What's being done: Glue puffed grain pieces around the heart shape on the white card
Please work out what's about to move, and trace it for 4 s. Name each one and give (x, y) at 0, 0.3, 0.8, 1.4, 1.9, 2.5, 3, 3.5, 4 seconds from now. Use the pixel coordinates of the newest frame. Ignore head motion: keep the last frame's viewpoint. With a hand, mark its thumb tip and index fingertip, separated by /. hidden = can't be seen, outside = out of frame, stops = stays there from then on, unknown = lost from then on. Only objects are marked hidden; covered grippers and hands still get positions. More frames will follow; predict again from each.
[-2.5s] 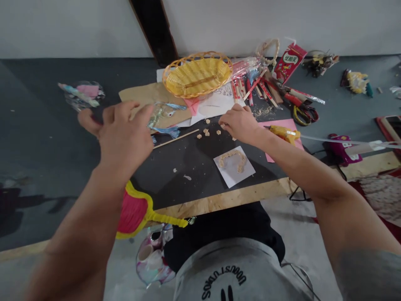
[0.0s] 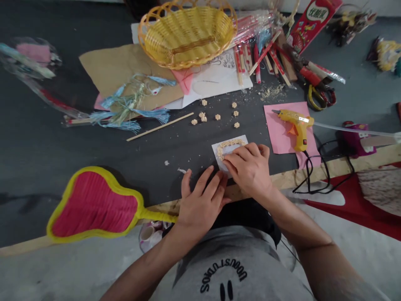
flower-shaped puffed grain piece: (237, 125) (237, 125) (232, 153) (226, 161) hidden hidden hidden hidden hidden
flower-shaped puffed grain piece: (236, 114) (236, 114) (236, 114) (236, 114) (236, 114) (231, 163) (229, 164) hidden hidden
flower-shaped puffed grain piece: (234, 105) (234, 105) (234, 105) (234, 105) (234, 105) (234, 105) (234, 105) (234, 105) (238, 114)
right hand: (225, 160)/(226, 162) (240, 139)/(239, 138) (233, 152)/(232, 150) (226, 164)/(228, 162) (240, 116)/(239, 113) (234, 168)/(234, 166) (230, 166)/(231, 163) (245, 116)/(239, 108) (244, 117)/(240, 120)

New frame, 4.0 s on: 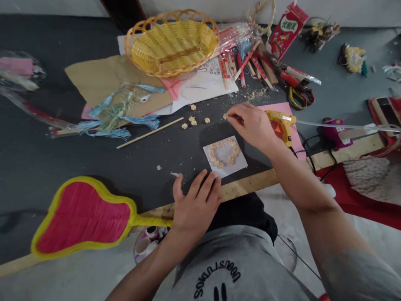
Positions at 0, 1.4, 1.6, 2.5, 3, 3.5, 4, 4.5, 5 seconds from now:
flower-shaped puffed grain piece: (226, 116) (227, 168) hidden hidden hidden hidden hidden hidden hidden
left hand: (221, 193)/(221, 181) (221, 194)/(221, 181) (221, 193)/(221, 180) (220, 193)/(221, 180) (220, 191)/(222, 181) (219, 191)/(221, 181) (214, 178)/(219, 177) (219, 164)/(216, 162) (217, 168)/(212, 161)
right hand: (231, 119)/(228, 122) (230, 171)/(229, 172) (229, 171)/(232, 170) (229, 169)/(231, 166) (231, 171)/(226, 170) (234, 171)/(228, 171) (238, 174)/(231, 173) stops

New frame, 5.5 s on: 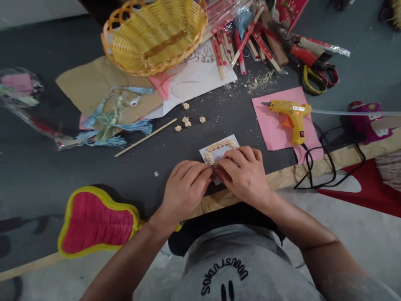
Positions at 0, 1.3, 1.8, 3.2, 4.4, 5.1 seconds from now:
left hand: (209, 177)/(213, 171) (208, 178)/(214, 169) (210, 178)/(213, 171) (208, 178)/(212, 176) (215, 194)/(221, 187) (223, 200)/(224, 189)
right hand: (218, 167)/(220, 164) (223, 167)/(222, 163) (234, 180)/(236, 176) (229, 164)/(229, 161) (238, 174)/(237, 173) (228, 171)/(226, 171)

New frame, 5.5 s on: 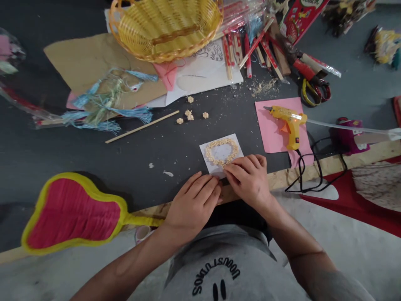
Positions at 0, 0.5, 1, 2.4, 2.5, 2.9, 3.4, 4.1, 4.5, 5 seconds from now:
left hand: (219, 195)/(220, 187) (215, 185)/(223, 181) (216, 184)/(219, 175) stops
right hand: (228, 169)/(225, 169) (243, 172)/(238, 170) (239, 177)/(233, 173) (230, 159)/(225, 156) (229, 158)/(225, 156) (226, 157)/(230, 158) (227, 160)/(225, 155) (217, 164)/(222, 158) (226, 162)/(228, 156) (235, 172)/(232, 170)

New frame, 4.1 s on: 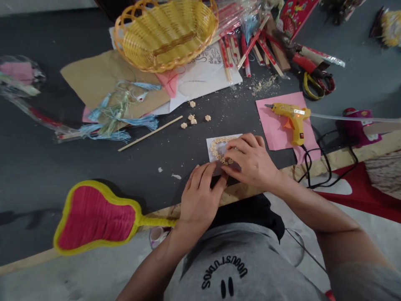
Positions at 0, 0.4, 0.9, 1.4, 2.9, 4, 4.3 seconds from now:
left hand: (220, 181)/(226, 174) (221, 182)/(227, 172) (222, 182)/(225, 172) (218, 182)/(221, 165) (221, 183)/(214, 162) stops
right hand: (222, 165)/(227, 158) (230, 162)/(232, 156) (240, 172)/(237, 169) (228, 167)/(227, 164) (252, 165)/(247, 161) (218, 179)/(216, 159) (226, 181)/(224, 165)

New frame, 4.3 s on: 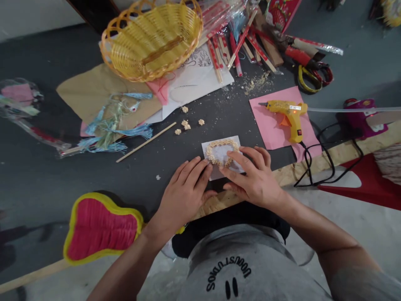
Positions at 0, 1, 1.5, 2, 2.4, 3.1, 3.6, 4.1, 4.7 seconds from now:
right hand: (223, 185)/(220, 169) (223, 168)/(222, 165) (224, 168)/(222, 165) (247, 176)/(242, 171) (246, 176)/(242, 171) (253, 163)/(246, 156) (251, 160)/(244, 153) (248, 157)/(243, 146) (249, 158)/(241, 150)

